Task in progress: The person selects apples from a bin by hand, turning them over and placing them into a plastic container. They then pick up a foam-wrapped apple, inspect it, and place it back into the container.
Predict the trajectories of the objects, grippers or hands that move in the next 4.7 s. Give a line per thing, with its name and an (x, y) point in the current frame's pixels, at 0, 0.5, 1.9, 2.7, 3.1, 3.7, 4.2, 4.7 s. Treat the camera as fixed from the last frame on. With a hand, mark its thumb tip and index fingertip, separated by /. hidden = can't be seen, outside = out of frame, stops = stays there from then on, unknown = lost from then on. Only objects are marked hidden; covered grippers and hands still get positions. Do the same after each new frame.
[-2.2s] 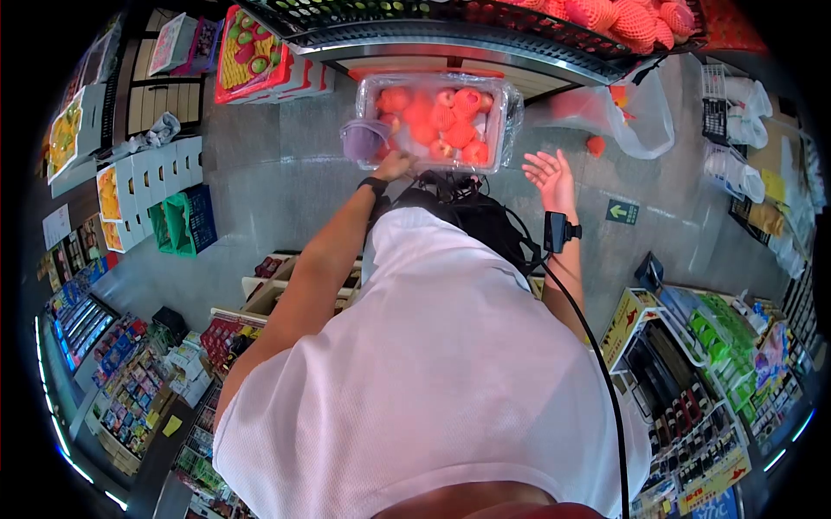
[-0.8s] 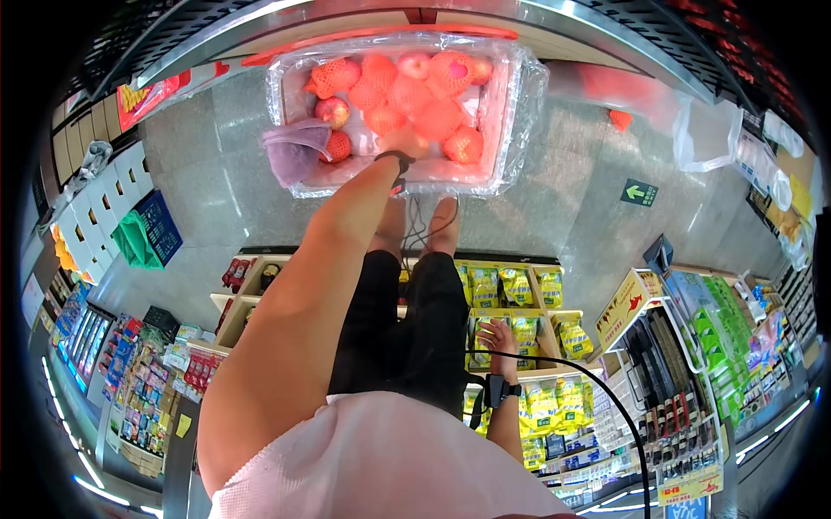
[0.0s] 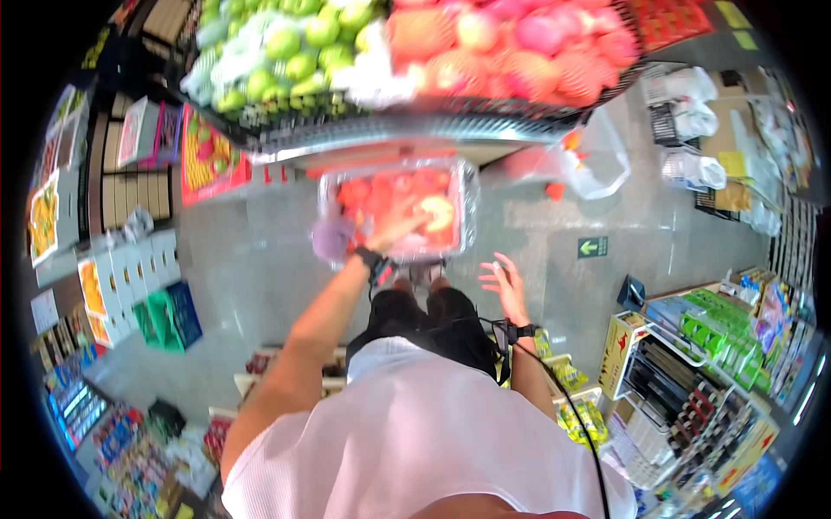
red-yellow streaked apple: (435, 213) (540, 231) (601, 5) stops
apple in orange foam net: (430, 180) (430, 180) (430, 180) (430, 180) (430, 180) (414, 181) (453, 210) (400, 242)
left hand: (430, 211)/(430, 196) (475, 230)/(477, 204) (375, 206)/(377, 194) (434, 236)/(427, 230) (446, 209)/(419, 183) (437, 196)/(417, 172) (456, 221)/(450, 190) (348, 233)/(394, 192)
right hand: (497, 260)/(494, 251) (567, 220)/(535, 209) (639, 122)/(614, 110) (556, 297)/(541, 292) (521, 317)/(506, 315) (531, 352)/(519, 348) (575, 252)/(557, 251) (510, 221)/(487, 171)

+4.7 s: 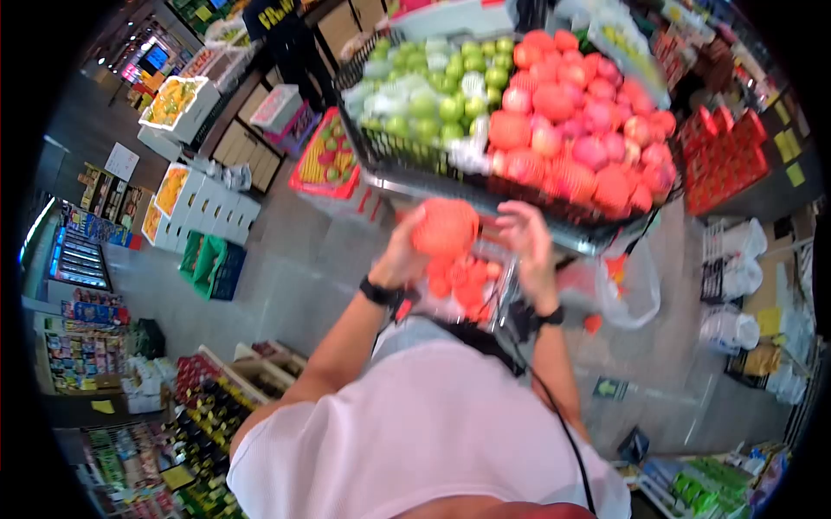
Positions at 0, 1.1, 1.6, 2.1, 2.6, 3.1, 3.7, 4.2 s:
apple in orange foam net: (445, 228) (511, 261) (496, 261) (505, 257) (519, 259) (519, 260) (509, 261) (496, 249)
left hand: (420, 203)/(454, 203) (518, 262)/(513, 232) (499, 255)/(502, 234) (509, 250)/(513, 232) (507, 237)/(524, 230) (513, 241)/(528, 232) (487, 232)/(515, 228) (475, 217)/(501, 214)
right hand: (512, 228)/(509, 204) (537, 255)/(529, 242) (509, 259)/(522, 242) (515, 259)/(532, 240) (543, 261)/(544, 237) (534, 259)/(547, 242) (539, 270)/(538, 240) (499, 250)/(521, 225)

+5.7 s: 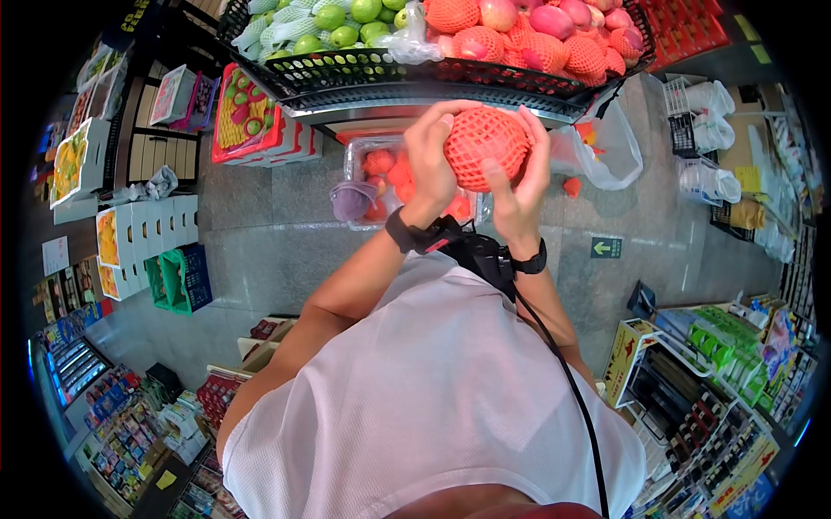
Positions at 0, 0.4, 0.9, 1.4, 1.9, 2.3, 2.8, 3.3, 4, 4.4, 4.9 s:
apple in orange foam net: (486, 148) (486, 145) (503, 145) (506, 145) (516, 148) (516, 154) (521, 159) (520, 159) (517, 158) (518, 161) (502, 169)
left hand: (446, 113)/(475, 107) (443, 104)/(480, 109) (495, 171)/(513, 127) (496, 173)/(510, 126) (488, 180)/(505, 134) (494, 194)/(508, 140) (491, 207)/(503, 145) (487, 207)/(499, 150) (484, 196)/(504, 142) (488, 194)/(503, 139) (506, 180)/(508, 114)
right hand: (485, 154)/(523, 109) (448, 180)/(509, 108) (475, 167)/(524, 115) (479, 165)/(526, 113) (483, 169)/(538, 113) (482, 183)/(540, 116) (486, 186)/(546, 118) (486, 187)/(544, 119) (485, 182)/(540, 120) (489, 182)/(540, 123) (478, 189)/(521, 128)

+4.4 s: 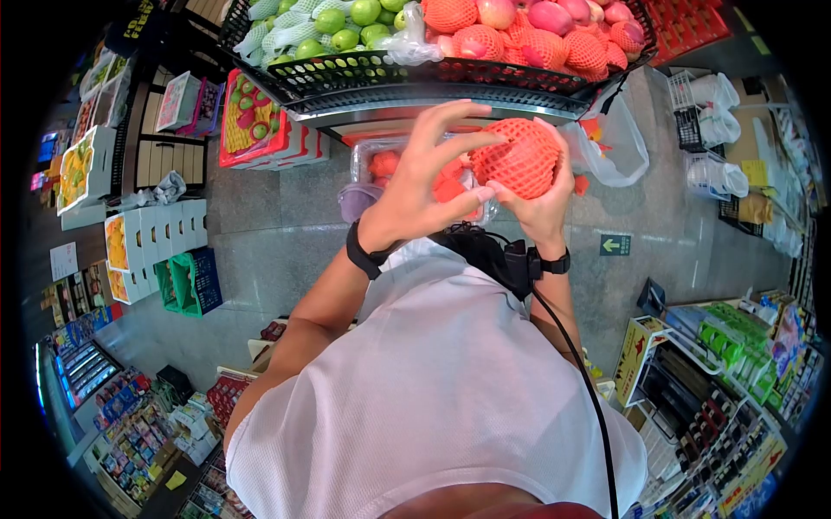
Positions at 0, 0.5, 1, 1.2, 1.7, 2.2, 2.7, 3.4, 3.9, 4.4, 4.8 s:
apple in orange foam net: (517, 158) (502, 168) (483, 158) (467, 156) (477, 171) (477, 224) (468, 178) (476, 196) (475, 189) (479, 194) (490, 125)
left hand: (487, 192)/(500, 136) (505, 178)/(504, 111) (501, 151)/(499, 111) (462, 121)/(486, 112) (469, 145)/(490, 122) (471, 231)/(494, 159) (426, 134)/(471, 123) (448, 173)/(480, 143) (458, 165)/(490, 139) (463, 172)/(490, 143) (452, 84)/(497, 91)
right hand: (489, 181)/(538, 120) (477, 188)/(519, 125) (462, 184)/(507, 100) (467, 189)/(519, 104) (523, 143)/(499, 99) (515, 228)/(493, 143) (529, 158)/(472, 116) (546, 137)/(476, 132) (542, 137)/(481, 124) (538, 149)/(481, 128) (559, 90)/(507, 83)

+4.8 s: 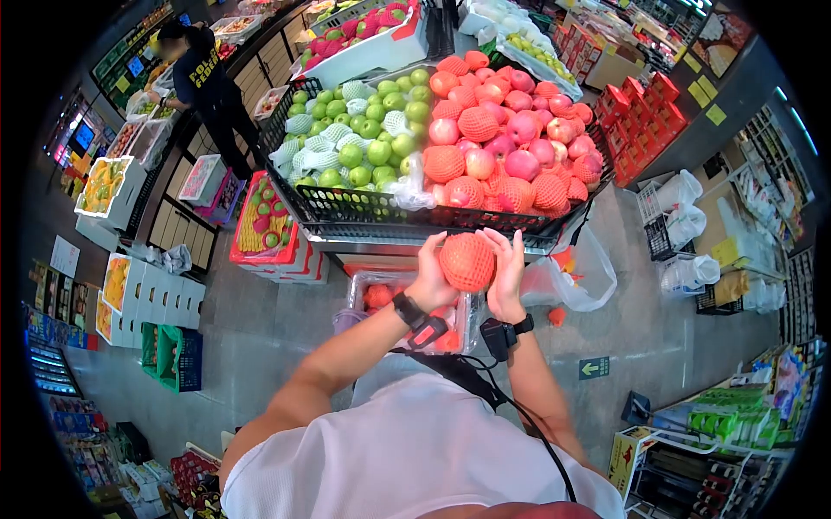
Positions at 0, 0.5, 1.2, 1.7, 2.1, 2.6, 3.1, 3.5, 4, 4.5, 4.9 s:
apple in orange foam net: (466, 261) (488, 123) (512, 86) stops
deep pink-red apple: hidden (422, 294) (422, 294) (422, 294) (422, 294) (422, 294) (421, 293) (424, 311) (463, 303) (546, 239) (564, 149)
left hand: (441, 228)/(474, 234) (460, 113)/(488, 113) (471, 222)/(489, 231) (403, 299)/(397, 294) (409, 340)/(398, 333) (433, 299)/(410, 287) (426, 292)/(412, 291) (430, 321)/(416, 299) (464, 322)/(461, 276) (437, 297)/(433, 273) (391, 291)/(386, 275)
right hand: (520, 230)/(482, 227) (510, 269)/(491, 267) (481, 281)/(464, 288) (474, 284)/(460, 291) (456, 321)/(446, 331) (448, 361)/(446, 364) (457, 386)/(456, 389) (464, 344)/(465, 344) (471, 299)/(463, 290) (559, 232)/(543, 230) (572, 134)/(564, 135)

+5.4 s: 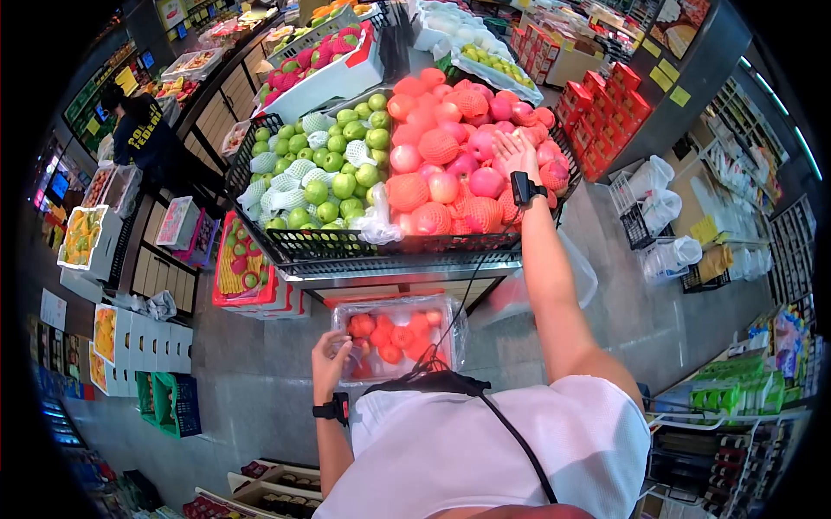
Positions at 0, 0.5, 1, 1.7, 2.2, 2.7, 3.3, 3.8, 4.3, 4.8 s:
red apple with pale yellow patch: (432, 318) (432, 318) (432, 318) (433, 323) (430, 320) (416, 325) (448, 305) (463, 303) (377, 304) (484, 318)
left hand: (348, 341)/(343, 330) (368, 326)/(367, 320) (404, 355)/(398, 348) (438, 320)/(434, 317) (437, 326)/(432, 316) (419, 337)/(410, 311) (450, 329)/(442, 270) (446, 306)/(435, 276) (369, 288)/(378, 279) (401, 308)/(415, 294)
right hand: (522, 128)/(506, 128) (530, 260)/(508, 259) (512, 351)/(495, 354) (507, 471)/(494, 471) (514, 463)/(502, 463) (534, 366)/(522, 369) (450, 299)/(447, 280) (483, 305)/(477, 281) (458, 299)/(438, 295) (503, 299)/(476, 300)

